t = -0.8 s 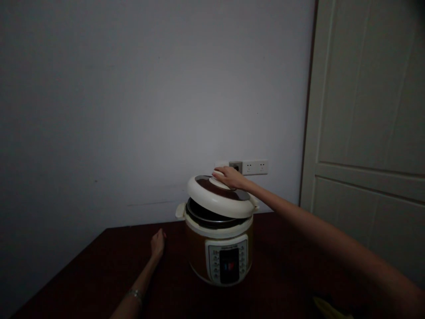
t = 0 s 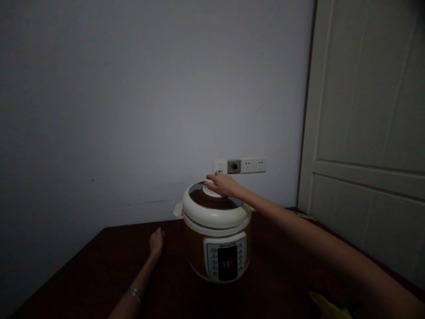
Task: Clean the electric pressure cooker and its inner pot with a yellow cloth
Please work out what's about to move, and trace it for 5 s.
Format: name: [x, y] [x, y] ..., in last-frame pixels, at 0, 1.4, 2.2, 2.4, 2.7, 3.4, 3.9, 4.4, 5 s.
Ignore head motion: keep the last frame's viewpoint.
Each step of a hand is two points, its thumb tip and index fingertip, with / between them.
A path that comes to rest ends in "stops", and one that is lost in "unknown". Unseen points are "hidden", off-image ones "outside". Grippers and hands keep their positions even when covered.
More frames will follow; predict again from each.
left hand: [160, 228]/[164, 236] [145, 210]/[148, 215] [226, 185]/[219, 185] [226, 184]/[220, 185] [226, 184]/[220, 184] [226, 182]/[217, 181] stops
right hand: [205, 184]/[207, 180] [279, 193]/[272, 196] [290, 246]/[285, 242] stops

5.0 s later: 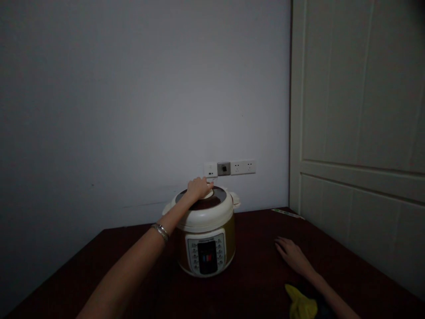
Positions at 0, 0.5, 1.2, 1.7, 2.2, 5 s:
electric pressure cooker: [204, 238] [204, 238] [204, 238] [204, 238] [204, 238] [224, 244]
white and brown cooker lid: [203, 206] [203, 205] [203, 205] [203, 205] [202, 207] [230, 216]
left hand: [213, 183]/[205, 183] [212, 183]/[204, 182] [207, 177]/[202, 173] [162, 199]/[160, 206] [173, 203]/[173, 219] [196, 214]/[204, 222]

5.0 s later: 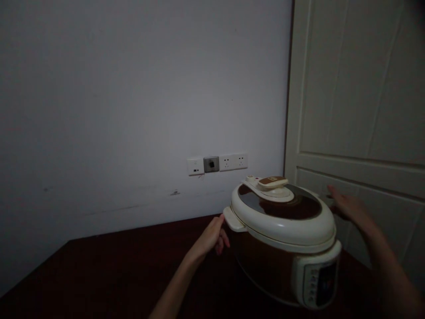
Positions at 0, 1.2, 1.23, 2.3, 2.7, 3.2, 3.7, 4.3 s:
electric pressure cooker: [282, 251] [284, 270] stops
left hand: [223, 214]/[228, 224] [165, 269]/[161, 256] stops
right hand: [324, 188]/[326, 200] [198, 294]/[206, 267] [199, 292]/[206, 266] [205, 286]/[208, 264] [205, 287]/[209, 265] [205, 287]/[209, 265] outside/[209, 307] outside

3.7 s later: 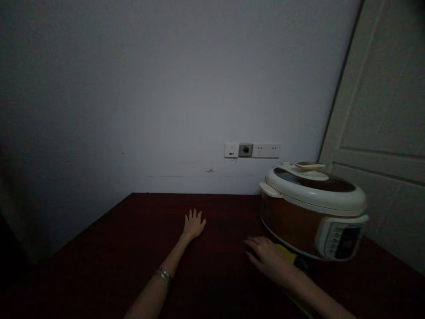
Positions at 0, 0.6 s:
right hand: [249, 254]/[244, 243] [307, 313]/[291, 286]

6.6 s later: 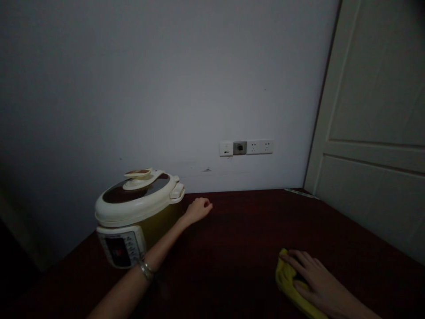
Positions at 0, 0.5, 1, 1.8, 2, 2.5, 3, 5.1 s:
electric pressure cooker: [139, 227] [139, 227] [139, 227] [139, 227] [139, 227] [139, 227] [139, 227] [149, 223]
white and brown cooker lid: [135, 196] [135, 196] [135, 196] [135, 196] [135, 196] [135, 196] [135, 196] [140, 187]
yellow cloth: [296, 285] [225, 295] [226, 301] [234, 292] [234, 292] [234, 292] [234, 292] hidden
left hand: [211, 205]/[210, 209] [220, 224]/[222, 226] [220, 229]/[221, 231] [214, 229]/[211, 220] stops
right hand: [294, 283]/[281, 258] [228, 285]/[227, 263] [248, 297]/[231, 286] [249, 237]/[246, 227] [249, 237]/[246, 228] [249, 238]/[246, 228] [250, 239]/[246, 229] [186, 178]/[186, 187]

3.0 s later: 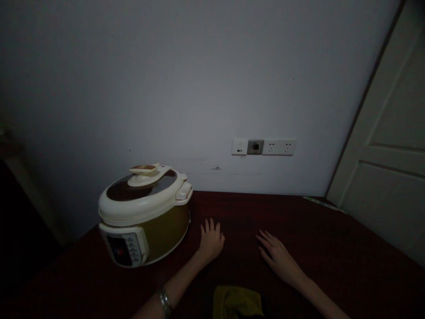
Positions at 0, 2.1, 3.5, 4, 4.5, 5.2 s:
white and brown cooker lid: [141, 191] [146, 189] [154, 193] [155, 193] [155, 192] [149, 190]
right hand: [260, 248]/[256, 236] [194, 178]/[194, 188] [209, 185]/[206, 190] [209, 184]/[205, 193] [215, 185]/[209, 195] [238, 228]/[243, 236]

